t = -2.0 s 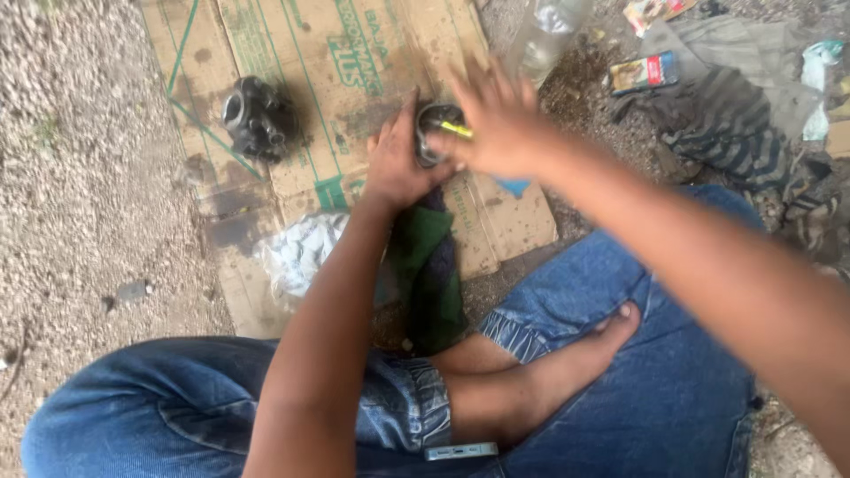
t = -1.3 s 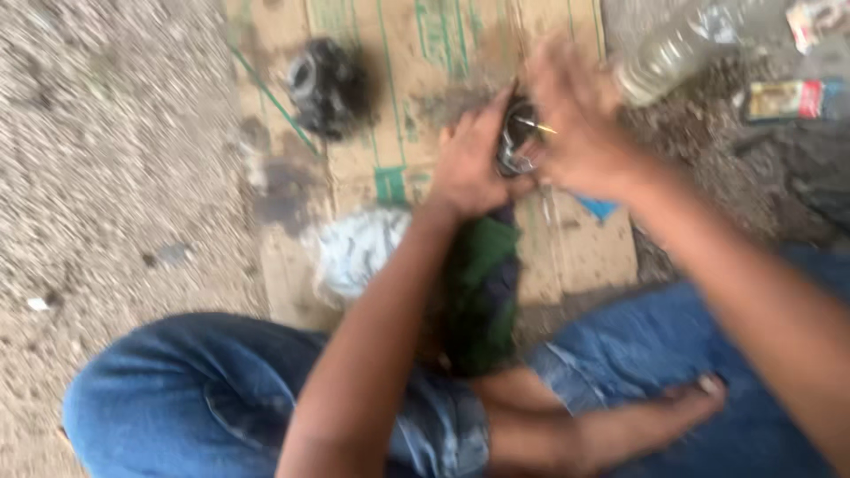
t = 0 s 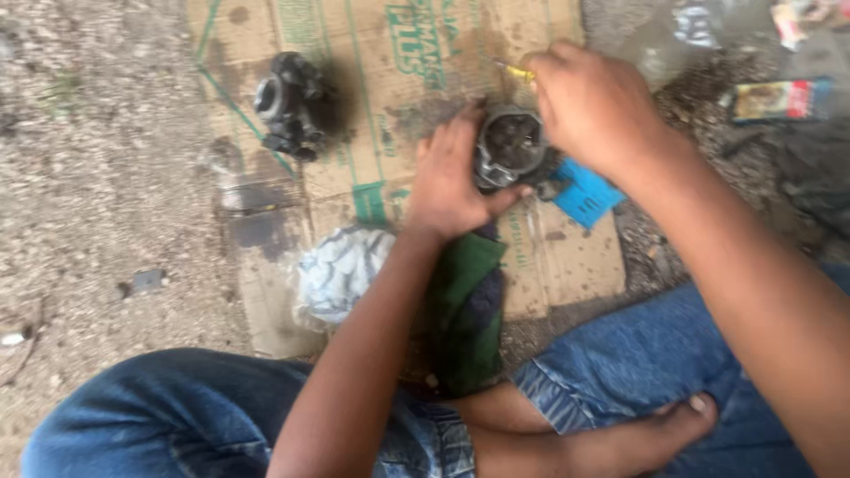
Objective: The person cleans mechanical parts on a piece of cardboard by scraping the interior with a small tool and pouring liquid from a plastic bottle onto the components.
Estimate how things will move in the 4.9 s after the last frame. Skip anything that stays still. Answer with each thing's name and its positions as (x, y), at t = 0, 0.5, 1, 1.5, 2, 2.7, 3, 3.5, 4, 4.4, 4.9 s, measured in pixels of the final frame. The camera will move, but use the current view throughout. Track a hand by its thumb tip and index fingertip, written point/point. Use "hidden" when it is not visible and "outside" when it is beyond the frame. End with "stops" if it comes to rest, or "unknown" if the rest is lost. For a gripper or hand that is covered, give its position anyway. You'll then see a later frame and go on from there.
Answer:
yellow-handled small screwdriver: (523, 74) (521, 139) (521, 148) (532, 142) (519, 143) (507, 134) (523, 137) (509, 136) (505, 137) (525, 133) (496, 127)
round metal carburetor bowl: (513, 146) (514, 146) (516, 149) (515, 152) (517, 146) (511, 113) (511, 139) (505, 135) (501, 121) (506, 136) (493, 126)
left hand: (522, 197)/(480, 106) (527, 191)/(487, 108) (523, 192)/(493, 106) (524, 206)/(493, 109) (519, 201)/(485, 110) (507, 150)/(482, 117) (521, 187)/(478, 105) (514, 173)/(471, 104) (502, 151)/(463, 112) (515, 194)/(480, 98) (497, 161)/(454, 100)
right hand: (537, 89)/(531, 71) (534, 154)/(520, 134) (529, 156)/(553, 132) (536, 151)/(543, 151) (522, 152)/(559, 129) (490, 135)/(526, 123) (532, 137)/(551, 135) (515, 138)/(537, 134) (501, 140)/(524, 138) (524, 133)/(546, 132) (500, 127)/(523, 131)

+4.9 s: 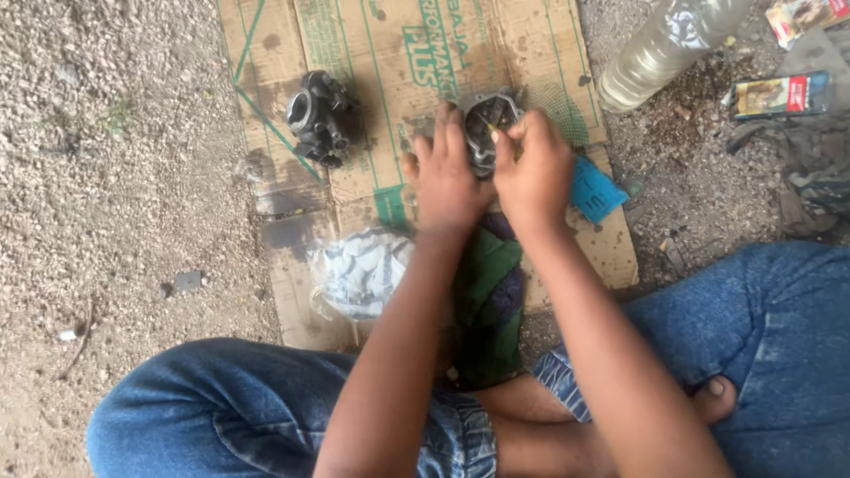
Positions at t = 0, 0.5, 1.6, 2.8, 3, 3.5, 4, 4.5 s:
yellow-handled small screwdriver: (493, 129) (499, 129) (502, 132) (514, 122) (500, 129) (502, 125) (515, 124) (527, 115)
left hand: (497, 163)/(454, 108) (503, 157)/(463, 106) (504, 195)/(482, 101) (503, 191)/(481, 94) (501, 185)/(480, 96) (498, 182)/(480, 92) (503, 186)/(480, 94) (511, 189)/(481, 93)
right hand: (496, 129)/(517, 132) (501, 134)/(521, 139) (506, 135)/(531, 138) (520, 121)/(545, 117) (503, 131)/(521, 128) (503, 136)/(518, 134) (511, 132)/(521, 106) (529, 141)/(540, 106)

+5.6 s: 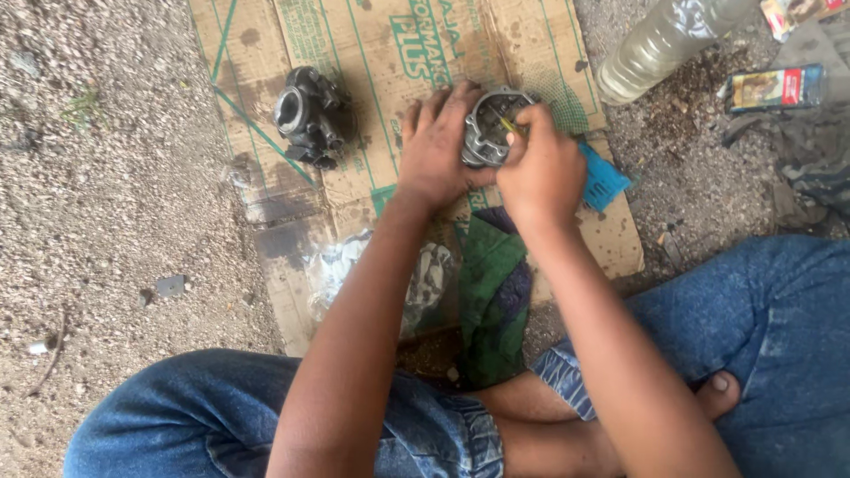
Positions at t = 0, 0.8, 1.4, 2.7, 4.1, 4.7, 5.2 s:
yellow-handled small screwdriver: (509, 126) (502, 117) (505, 138) (503, 111) (519, 110) (499, 113) (528, 103)
left hand: (499, 178)/(476, 91) (506, 179)/(473, 82) (490, 185)/(465, 96) (505, 174)/(464, 82) (504, 172)/(462, 80) (506, 173)/(462, 82) (500, 178)/(463, 88)
right hand: (513, 137)/(522, 119) (508, 123)/(523, 122) (510, 141)/(521, 145) (507, 108)/(527, 106) (519, 122)/(532, 97) (504, 108)/(517, 107) (506, 116)/(535, 70)

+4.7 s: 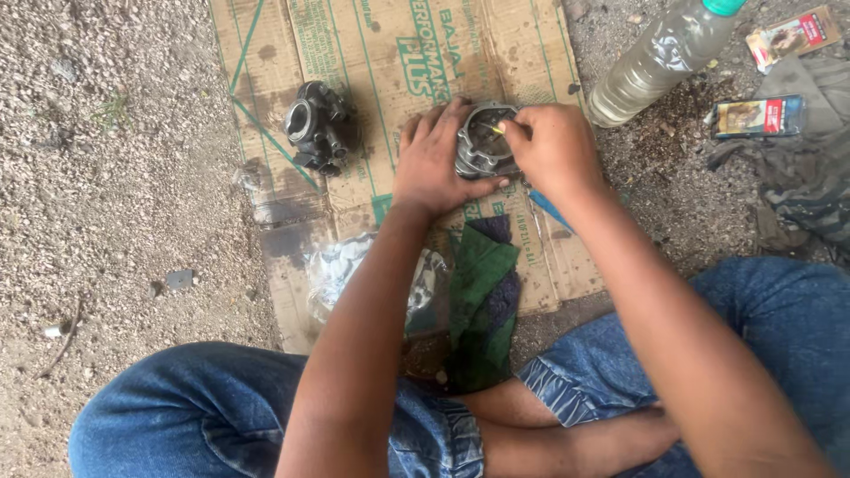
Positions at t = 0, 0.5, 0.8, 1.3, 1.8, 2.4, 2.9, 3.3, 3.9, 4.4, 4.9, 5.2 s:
yellow-handled small screwdriver: (498, 130) (524, 122) (515, 129) (497, 133) (493, 133) (554, 106) (522, 271) stops
clear plastic bottle with green cap: (661, 61) (661, 61) (661, 61) (661, 61) (661, 61) (661, 61) (661, 61) (648, 37) (632, 58) (609, 78) (600, 83) (608, 81)
right hand: (503, 126)/(515, 126) (505, 135)/(532, 93) (507, 145)/(524, 117) (503, 140)/(513, 138) (491, 138)/(510, 134) (560, 117)/(568, 117) (694, 80)/(613, 110) (669, 59)/(613, 57) (623, 59)/(680, 30) (599, 76)/(666, 70) (595, 80)/(661, 73) (603, 75)/(661, 61)

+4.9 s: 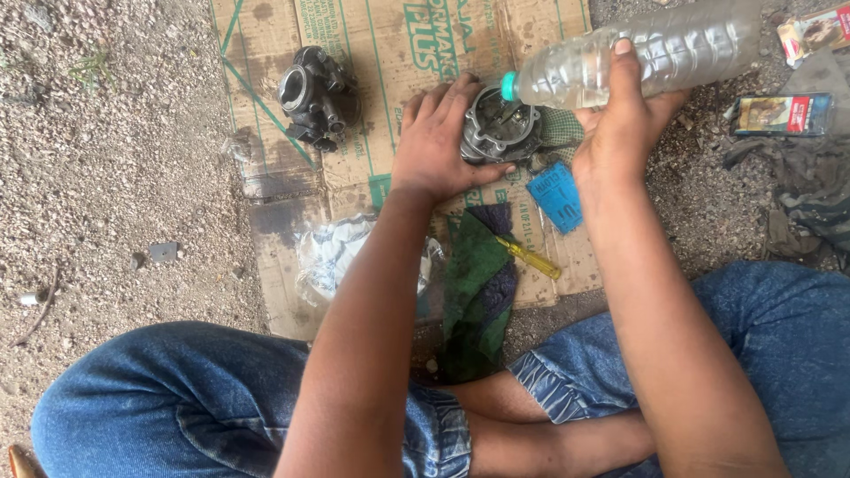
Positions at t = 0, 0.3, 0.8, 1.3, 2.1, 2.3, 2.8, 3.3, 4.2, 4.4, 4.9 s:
clear plastic bottle with green cap: (637, 58) (646, 56) (642, 45) (650, 46) (686, 31) (696, 23) outside outside (653, 1) (649, 3) (645, 5)
left hand: (509, 173)/(475, 83) (508, 173)/(475, 86) (508, 173)/(476, 84) (509, 177)/(479, 88) (510, 180)/(472, 88) (508, 187)/(474, 101) (495, 199)/(456, 110) (506, 178)/(472, 87) (509, 190)/(473, 104) stops
right hand: (623, 56)/(692, 53) (633, 51)/(694, 40) (641, 32)/(733, 11) (640, 44)/(749, 5) (652, 60)/(773, 15) (651, 58)/(763, 28) (658, 32)/outside (651, 46)/(752, 8) (648, 53)/(742, 4) stops

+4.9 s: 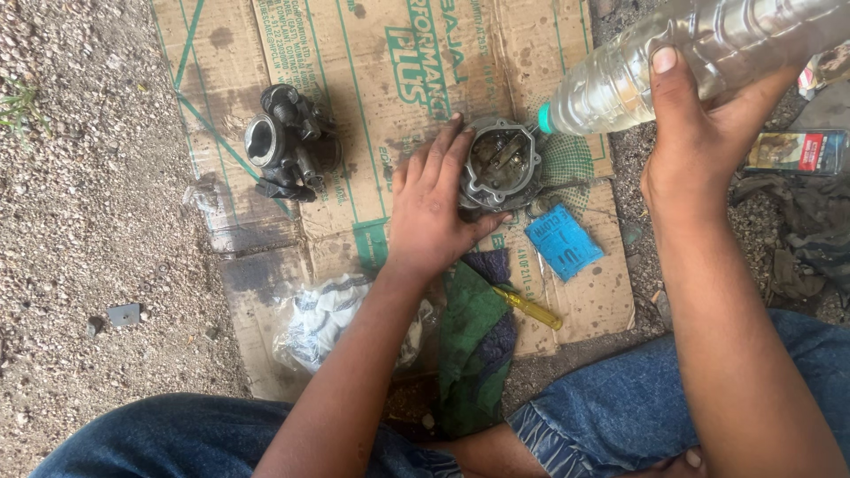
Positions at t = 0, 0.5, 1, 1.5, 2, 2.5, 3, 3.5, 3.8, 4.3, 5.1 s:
round metal carburetor bowl: (501, 163) (501, 163) (500, 162) (509, 163) (506, 168) (509, 173) (515, 172) stops
left hand: (504, 224)/(464, 128) (504, 224)/(466, 128) (503, 224)/(464, 126) (520, 213)/(476, 118) (513, 210)/(480, 127) (518, 218)/(491, 126) stops
right hand: (667, 83)/(780, 26) (662, 93)/(776, 28) (661, 90)/(768, 24) (660, 80)/(761, 17) (671, 81)/(756, 16) (677, 78)/(761, 8) (686, 82)/(771, 3) (699, 76)/(784, 1) (698, 77)/(780, 2) (693, 81)/(790, 3) (697, 77)/(788, 6)

